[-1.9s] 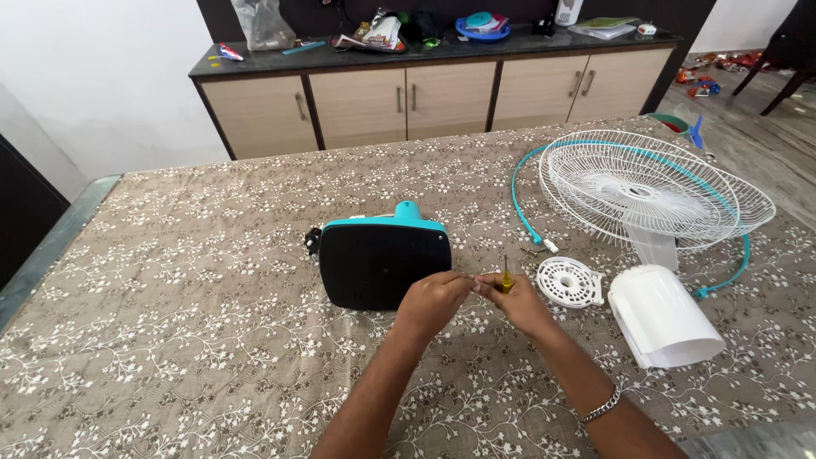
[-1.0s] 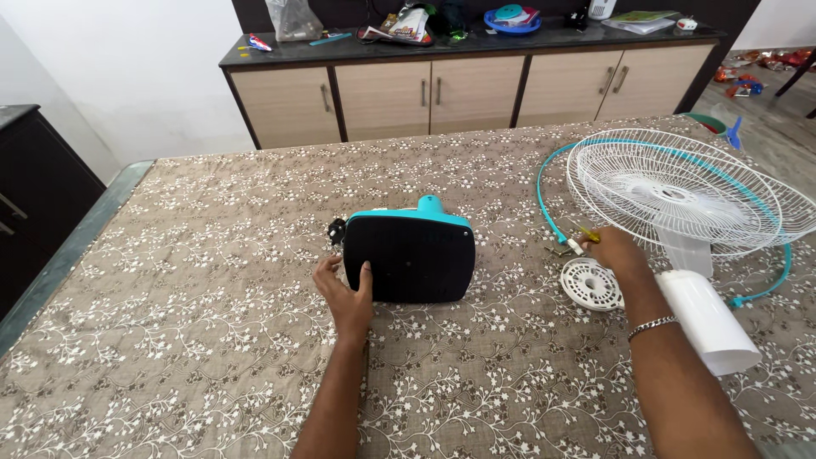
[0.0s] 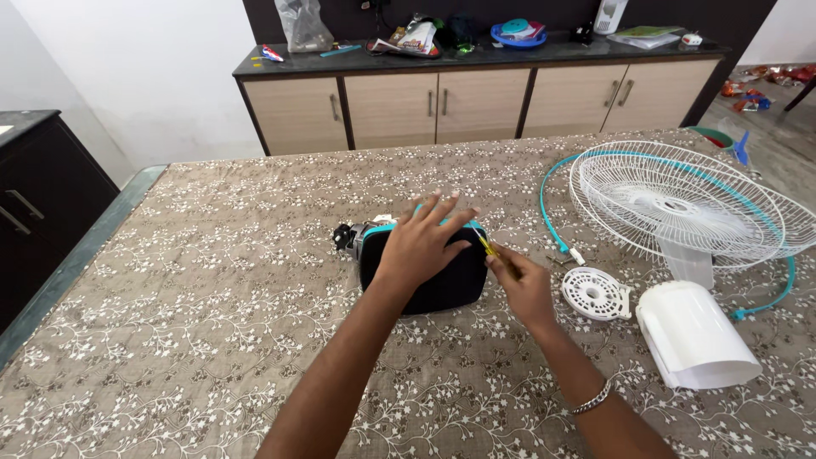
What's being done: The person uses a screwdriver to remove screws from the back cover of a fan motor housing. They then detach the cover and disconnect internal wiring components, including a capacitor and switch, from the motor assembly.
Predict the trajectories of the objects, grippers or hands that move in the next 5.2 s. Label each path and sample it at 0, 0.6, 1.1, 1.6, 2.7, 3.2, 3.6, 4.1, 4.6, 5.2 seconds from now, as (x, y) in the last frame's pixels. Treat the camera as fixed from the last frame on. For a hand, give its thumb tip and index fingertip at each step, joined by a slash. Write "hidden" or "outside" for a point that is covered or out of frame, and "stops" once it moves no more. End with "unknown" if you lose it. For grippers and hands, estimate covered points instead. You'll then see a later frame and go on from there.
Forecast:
yellow-handled screwdriver: (492, 252) (496, 257) (500, 258) (503, 256) (488, 248) (489, 252) (489, 251) (494, 252) (486, 251) (516, 277)
left hand: (468, 245)/(470, 211) (471, 242)/(473, 221) (469, 242)/(472, 221) (472, 244)/(476, 221) (470, 236)/(476, 229) stops
right hand: (492, 259)/(492, 245) (497, 266)/(497, 251) (497, 267)/(499, 251) (497, 259)/(504, 253) (484, 262)/(495, 247) (486, 274)/(493, 264) (496, 275)/(496, 262) (502, 280)/(497, 266) (487, 285)/(484, 272) (529, 257)/(517, 255)

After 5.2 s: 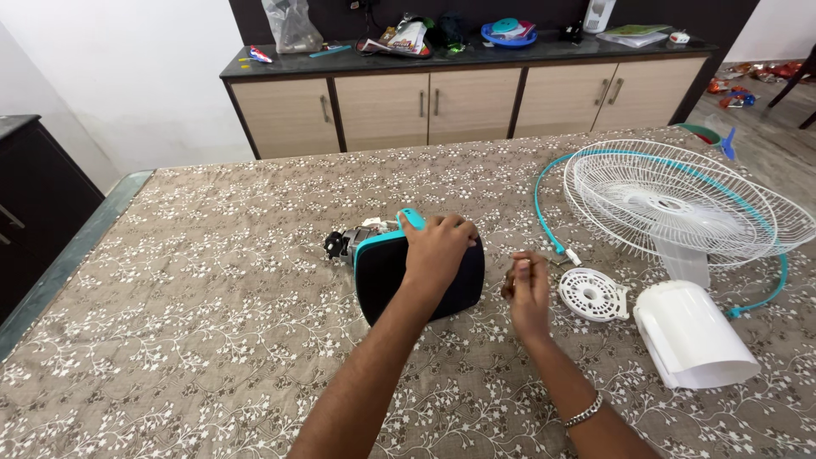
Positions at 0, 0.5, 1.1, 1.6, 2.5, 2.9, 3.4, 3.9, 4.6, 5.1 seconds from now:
yellow-handled screwdriver: (509, 280) (501, 276) (497, 279) (493, 282) (489, 284) (489, 279) (505, 279) (497, 266) stops
left hand: (468, 240)/(469, 238) (467, 238)/(462, 232) (477, 242)/(460, 230) (460, 249)/(472, 245) (480, 257)/(471, 240) (463, 248)/(467, 244) (470, 258)/(470, 239) (464, 250)/(460, 229) stops
right hand: (521, 260)/(509, 259) (484, 272)/(484, 271) (474, 278)/(480, 269) (473, 280)/(476, 267) (467, 285)/(473, 270) (477, 278)/(472, 268) (523, 264)/(508, 266) (497, 277)/(503, 262) (495, 273)/(502, 260) (489, 270)/(495, 262)

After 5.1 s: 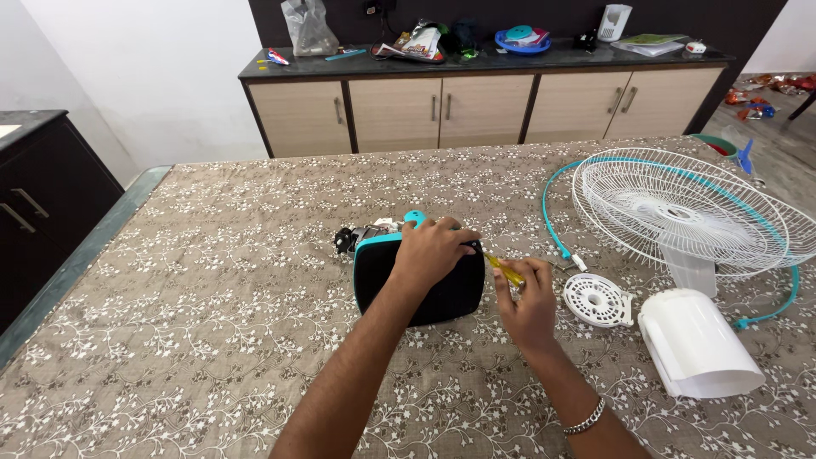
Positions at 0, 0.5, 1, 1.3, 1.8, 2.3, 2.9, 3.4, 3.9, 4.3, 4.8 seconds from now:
yellow-handled screwdriver: (501, 266) (497, 268) (497, 258) (492, 256) (482, 259) (482, 258) (487, 259) (490, 259) (498, 266) (511, 268) (510, 284)
left hand: (472, 253)/(477, 236) (471, 251)/(473, 237) (476, 250)/(477, 237) (474, 253)/(477, 239) (471, 251)/(476, 242) (471, 252)/(475, 244) (471, 249)/(475, 242) (473, 250)/(475, 242) (469, 250)/(474, 245) (480, 249)/(472, 241) (493, 268)/(499, 264)
right hand: (498, 273)/(505, 265) (491, 274)/(500, 265) (493, 265)/(503, 248) (492, 265)/(496, 248) (477, 280)/(475, 270) (482, 278)/(486, 272) (492, 280)/(486, 268) (495, 279)/(493, 266) (508, 268)/(513, 245) (498, 261)/(497, 254) (507, 269)/(497, 275)

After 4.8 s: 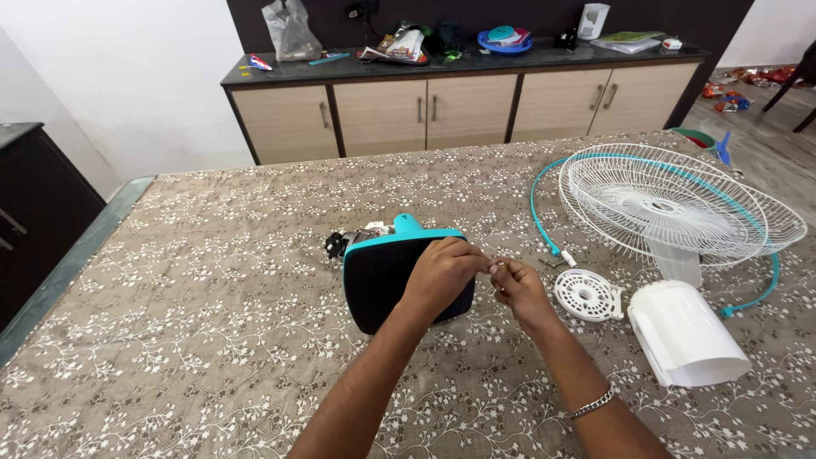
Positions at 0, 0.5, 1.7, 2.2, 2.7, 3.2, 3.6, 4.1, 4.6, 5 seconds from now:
yellow-handled screwdriver: (498, 280) (564, 243) (534, 249) (497, 276) (509, 289) (528, 275) (533, 273) (522, 295) (525, 269) (591, 262)
black plastic cover plate: (407, 284) (407, 284) (422, 276) (423, 280) (428, 303) (330, 340) (210, 381) (203, 382) (201, 383) (210, 388)
left hand: (480, 266)/(486, 262) (480, 281)/(487, 266) (371, 277)/(354, 270) (376, 298)/(358, 298) (387, 318)/(363, 301) (282, 353)/(291, 352) (160, 422)/(171, 415) (139, 408)/(115, 400) (126, 402)/(120, 390) (174, 366)/(150, 361)
right hand: (494, 266)/(485, 272) (548, 248)/(553, 245) (513, 258)/(517, 263) (469, 283)/(480, 279) (482, 303)/(488, 293) (505, 272)/(505, 280) (513, 265)/(512, 269) (521, 269)/(511, 266) (506, 271)/(504, 272) (587, 272)/(593, 268)

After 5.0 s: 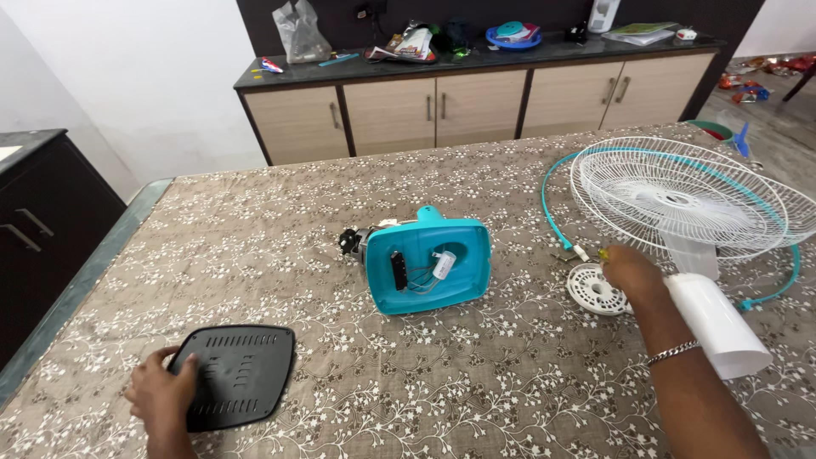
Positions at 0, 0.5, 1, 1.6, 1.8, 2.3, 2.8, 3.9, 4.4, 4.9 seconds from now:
yellow-handled screwdriver: (604, 254) (615, 248) (609, 238) (601, 241) (601, 243) (595, 238) (519, 292) (580, 245) stops
black plastic cover plate: (231, 376) (230, 372) (233, 371) (343, 366) (398, 363) (479, 354) stops
left hand: (196, 355)/(174, 349) (241, 322)/(218, 321) (226, 337)/(169, 352) (321, 341)/(279, 333) (365, 344)/(334, 327) (421, 332)/(406, 317) (420, 329)/(410, 315) (423, 326)/(405, 325) stops
right hand: (601, 264)/(607, 259) (599, 258)/(605, 259) (579, 258)/(593, 242) (588, 259)/(589, 257) (587, 256)/(595, 256) (582, 254)/(585, 251) (525, 313)/(518, 306) (570, 262)/(581, 258) stops

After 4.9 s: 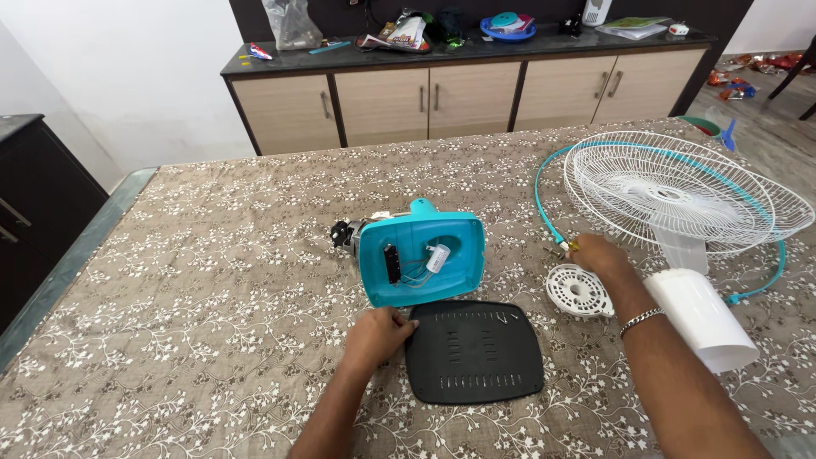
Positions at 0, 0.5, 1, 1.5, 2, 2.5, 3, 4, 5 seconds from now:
yellow-handled screwdriver: (573, 246) (528, 283) (528, 290) (524, 297) (507, 290) (501, 293) (501, 291) (509, 294) (447, 294)
black plastic cover plate: (473, 351) (474, 350) (473, 353) (461, 361) (323, 385) (169, 412) (163, 409) (155, 409) (155, 409)
left hand: (415, 326)/(400, 327) (414, 327)/(401, 329) (412, 328)/(399, 329) (405, 330)/(396, 323) (263, 355)/(261, 346) (108, 385)/(104, 384) (120, 380)/(102, 372) (388, 269)/(366, 252) (405, 273)/(393, 253)
right hand: (566, 258)/(574, 252) (522, 295)/(520, 283) (518, 305)/(524, 288) (515, 309)/(518, 300) (496, 302)/(497, 297) (491, 304)/(493, 297) (484, 305)/(492, 295) (520, 267)/(499, 280) (439, 297)/(448, 289)

